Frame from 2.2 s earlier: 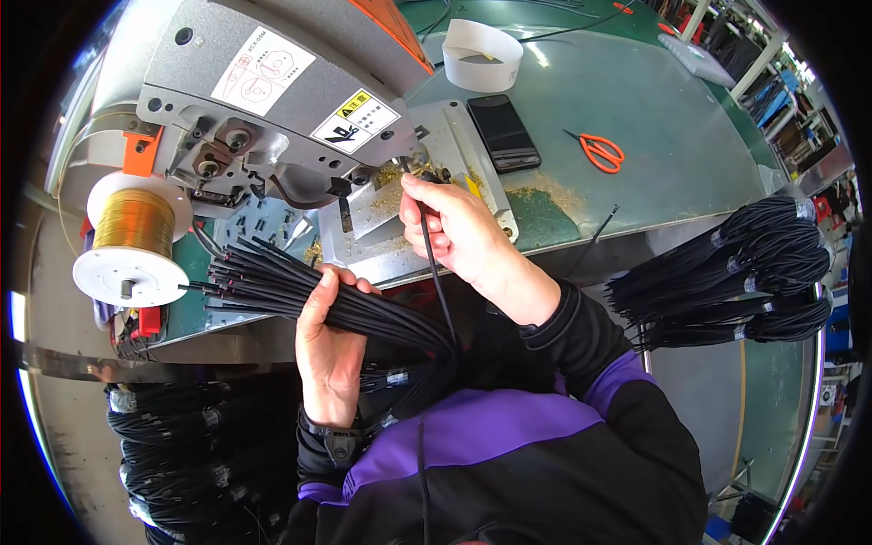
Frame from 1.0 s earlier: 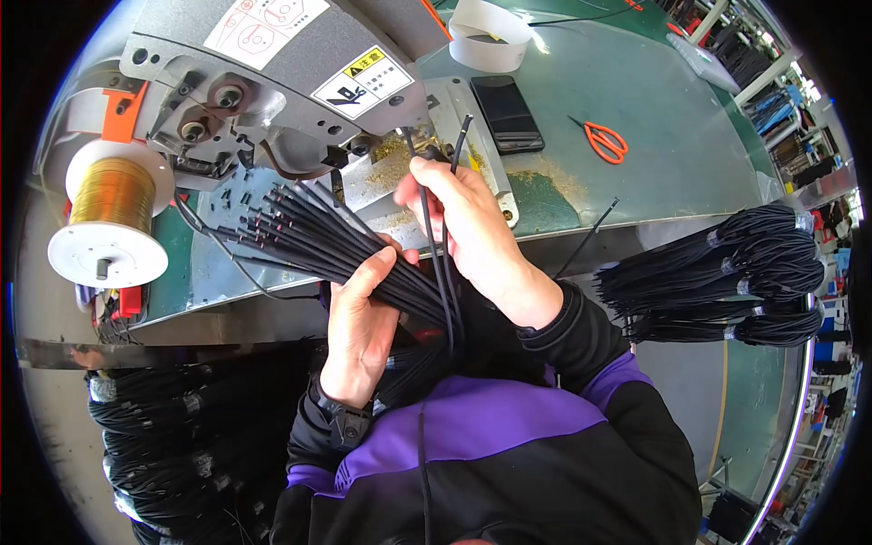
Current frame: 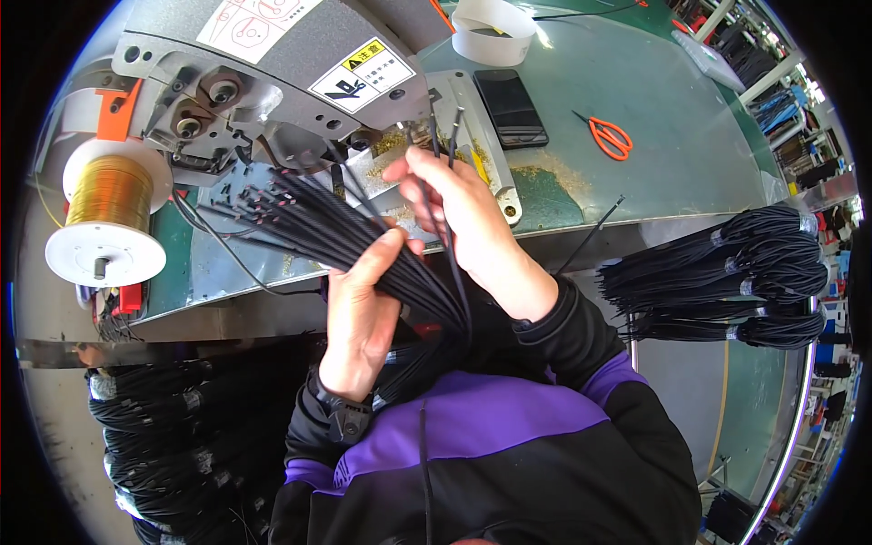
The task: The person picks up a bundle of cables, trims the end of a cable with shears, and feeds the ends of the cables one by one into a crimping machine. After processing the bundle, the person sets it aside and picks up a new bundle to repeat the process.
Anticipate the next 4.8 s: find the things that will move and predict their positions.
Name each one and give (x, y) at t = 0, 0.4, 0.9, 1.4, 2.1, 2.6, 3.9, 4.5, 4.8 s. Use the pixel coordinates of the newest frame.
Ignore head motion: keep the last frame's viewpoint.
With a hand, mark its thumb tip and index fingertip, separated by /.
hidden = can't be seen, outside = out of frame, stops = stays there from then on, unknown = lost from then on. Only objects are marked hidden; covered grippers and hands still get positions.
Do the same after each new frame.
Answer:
bundle of black cables: (399, 272) (414, 275) (421, 268) (406, 271) (409, 274) (407, 276) (405, 275) (402, 271) (425, 279)
left hand: (393, 236)/(389, 221) (410, 242)/(406, 225) (425, 237)/(419, 220) (401, 233)/(392, 220) (405, 238)/(399, 225) (407, 243)/(403, 226) (404, 238)/(398, 223) (396, 235)/(390, 226) (431, 250)/(426, 239)
right hand: (412, 154)/(402, 188) (438, 169)/(423, 208) (420, 178)/(413, 210) (416, 152)/(402, 191) (416, 162)/(406, 197) (424, 150)/(411, 188) (424, 150)/(406, 184) (422, 143)/(407, 176) (426, 176)/(417, 202)

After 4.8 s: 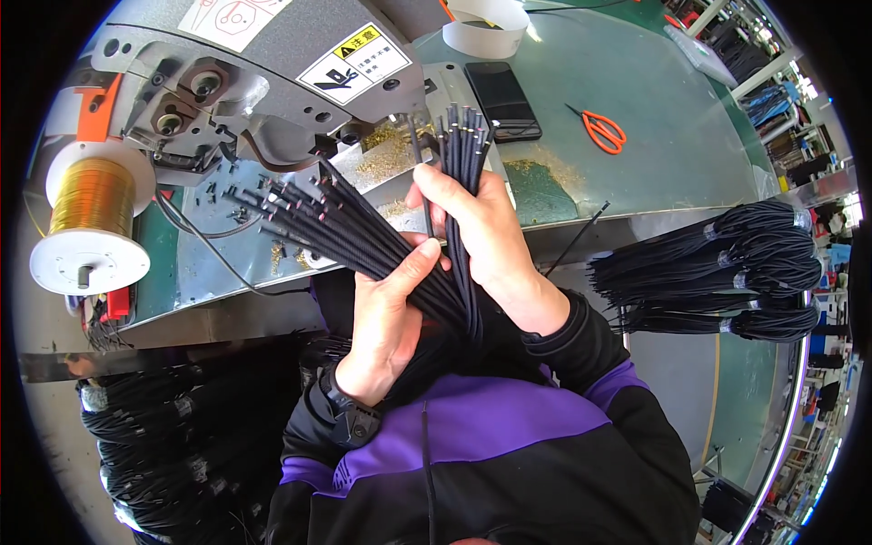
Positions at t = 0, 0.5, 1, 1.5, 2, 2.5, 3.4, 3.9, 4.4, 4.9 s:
bundle of black cables: (420, 279) (416, 280) (404, 274) (398, 279) (416, 279) (400, 277) (415, 279) (394, 279) (409, 281) (411, 276)
left hand: (425, 248)/(420, 237) (418, 244)/(413, 236) (403, 234)/(394, 217) (399, 243)/(390, 226) (415, 235)/(404, 220) (395, 234)/(388, 223) (409, 233)/(403, 221) (379, 237)/(376, 226) (402, 234)/(396, 225) (401, 234)/(401, 229)
right hand: (421, 171)/(410, 198) (413, 163)/(404, 194) (415, 142)/(398, 175) (422, 154)/(408, 182) (412, 188)/(405, 204) (413, 151)/(400, 180) (414, 170)/(410, 187) (433, 149)/(417, 180) (422, 165)/(411, 186) (410, 169)/(408, 195)

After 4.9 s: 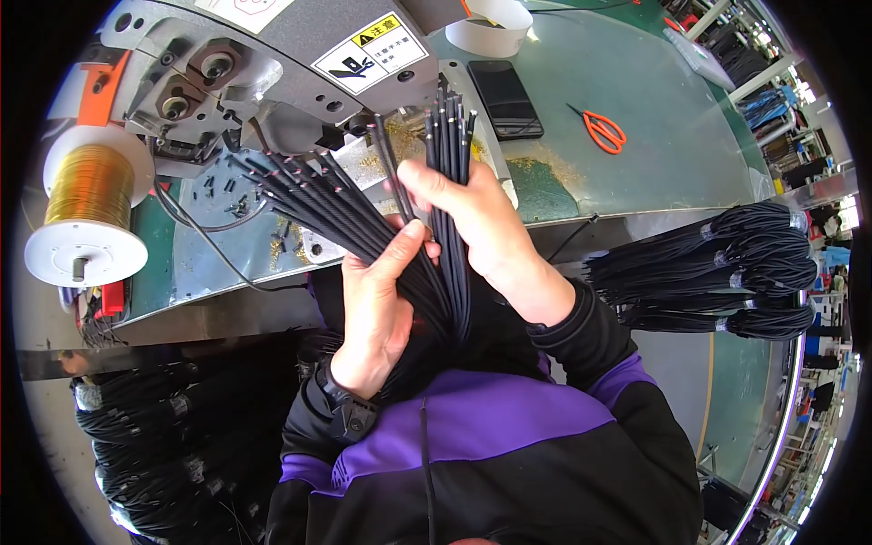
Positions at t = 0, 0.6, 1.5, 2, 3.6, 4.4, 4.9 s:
bundle of black cables: (416, 270) (402, 266) (421, 278) (415, 271) (439, 289) (360, 286) (384, 251)
left hand: (407, 228)/(406, 223) (387, 220)/(385, 215) (414, 233)/(412, 223) (405, 222)/(404, 217) (369, 230)/(379, 232) (389, 293)/(408, 286) (404, 242)/(411, 232)
right hand: (418, 162)/(414, 189) (423, 138)/(410, 165) (435, 162)/(428, 186) (428, 148)/(414, 171) (512, 308)/(510, 270) (439, 379)/(420, 358) (403, 203)/(406, 222)

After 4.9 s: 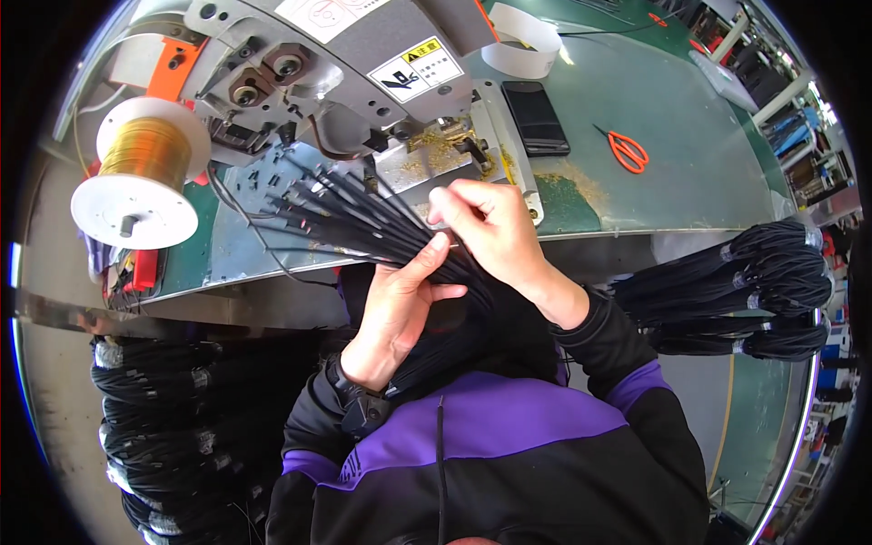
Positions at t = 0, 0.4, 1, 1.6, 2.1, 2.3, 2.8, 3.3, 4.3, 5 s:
bundle of black cables: (416, 248) (420, 259) (436, 259) (440, 265) (448, 264) (435, 257) (450, 257) (435, 250) (435, 256) (421, 267)
left hand: (434, 241)/(441, 233) (413, 237)/(422, 229) (438, 236)/(442, 230) (443, 241)/(447, 237) (454, 237)/(458, 233) (432, 231)/(435, 224) (452, 235)/(453, 232) (430, 231)/(430, 220) (430, 227)/(437, 223) (430, 231)/(429, 227)
right hand: (436, 204)/(437, 223) (456, 149)/(444, 187) (461, 154)/(449, 189) (465, 154)/(453, 190) (453, 172)/(447, 202) (460, 146)/(447, 177) (456, 178)/(450, 208) (464, 147)/(446, 179) (471, 171)/(456, 210) (453, 241)/(453, 275)

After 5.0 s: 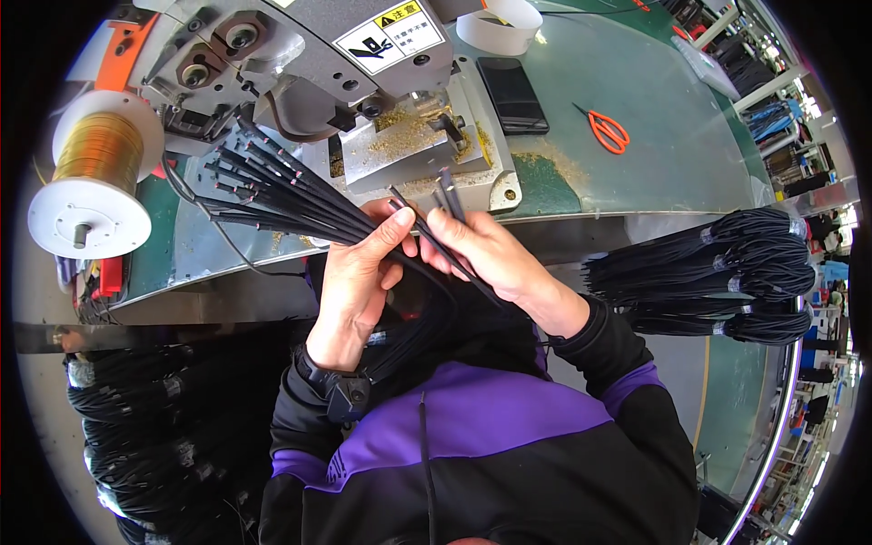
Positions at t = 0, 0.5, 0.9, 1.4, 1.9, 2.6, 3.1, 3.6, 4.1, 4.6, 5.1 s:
bundle of black cables: (395, 255) (378, 260) (368, 258) (380, 251) (400, 250) (393, 268) (433, 264) (377, 280) (380, 238) (414, 250) (413, 245)
left hand: (404, 215)/(402, 210) (367, 218)/(367, 205) (324, 220)/(326, 207) (323, 211)/(328, 201) (358, 200)/(373, 207) (399, 262)/(392, 247) (457, 239)/(443, 232) (404, 220)/(353, 198) (409, 241)/(422, 238) (417, 244)/(424, 234) (422, 240)/(426, 229)
right hand: (430, 225)/(430, 262) (450, 160)/(448, 178) (433, 122)/(426, 144) (440, 123)/(431, 144) (533, 205)/(522, 214) (468, 345)/(454, 315) (467, 302)/(442, 261) (422, 354)/(413, 345) (431, 310)/(424, 287) (446, 155)/(435, 201) (426, 138)/(416, 182)

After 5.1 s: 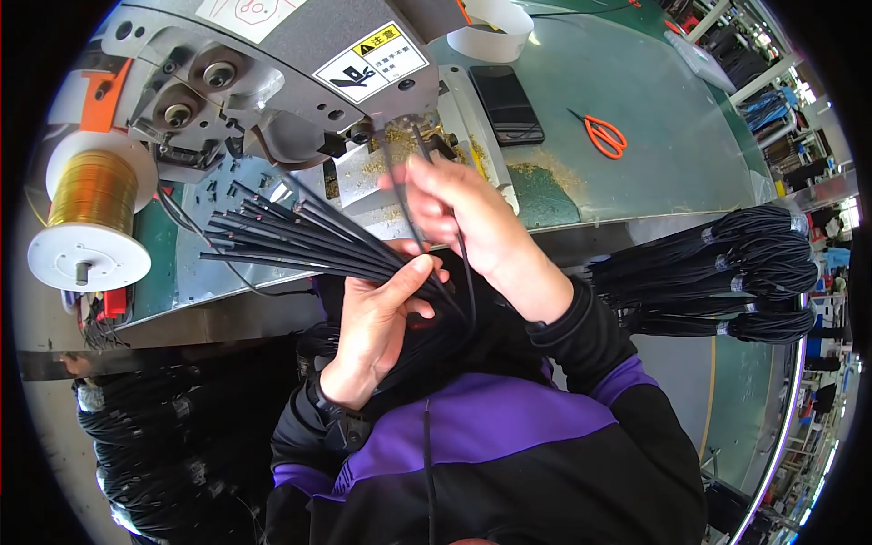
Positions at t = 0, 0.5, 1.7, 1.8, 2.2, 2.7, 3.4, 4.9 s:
bundle of black cables: (409, 268) (399, 271) (407, 272) (401, 269) (414, 264) (390, 262) (399, 260) (406, 278)
left hand: (418, 263)/(421, 251) (407, 256)/(411, 245) (411, 252)/(416, 245) (397, 245)/(406, 239) (413, 244)/(425, 235) (380, 236)/(390, 230) (394, 236)/(397, 228) (395, 248)/(416, 254)
right hand: (416, 161)/(408, 206) (422, 147)/(406, 185) (433, 171)/(421, 215) (430, 152)/(415, 198) (405, 201)/(400, 225) (424, 136)/(411, 180) (419, 139)/(403, 174) (418, 157)/(408, 190)

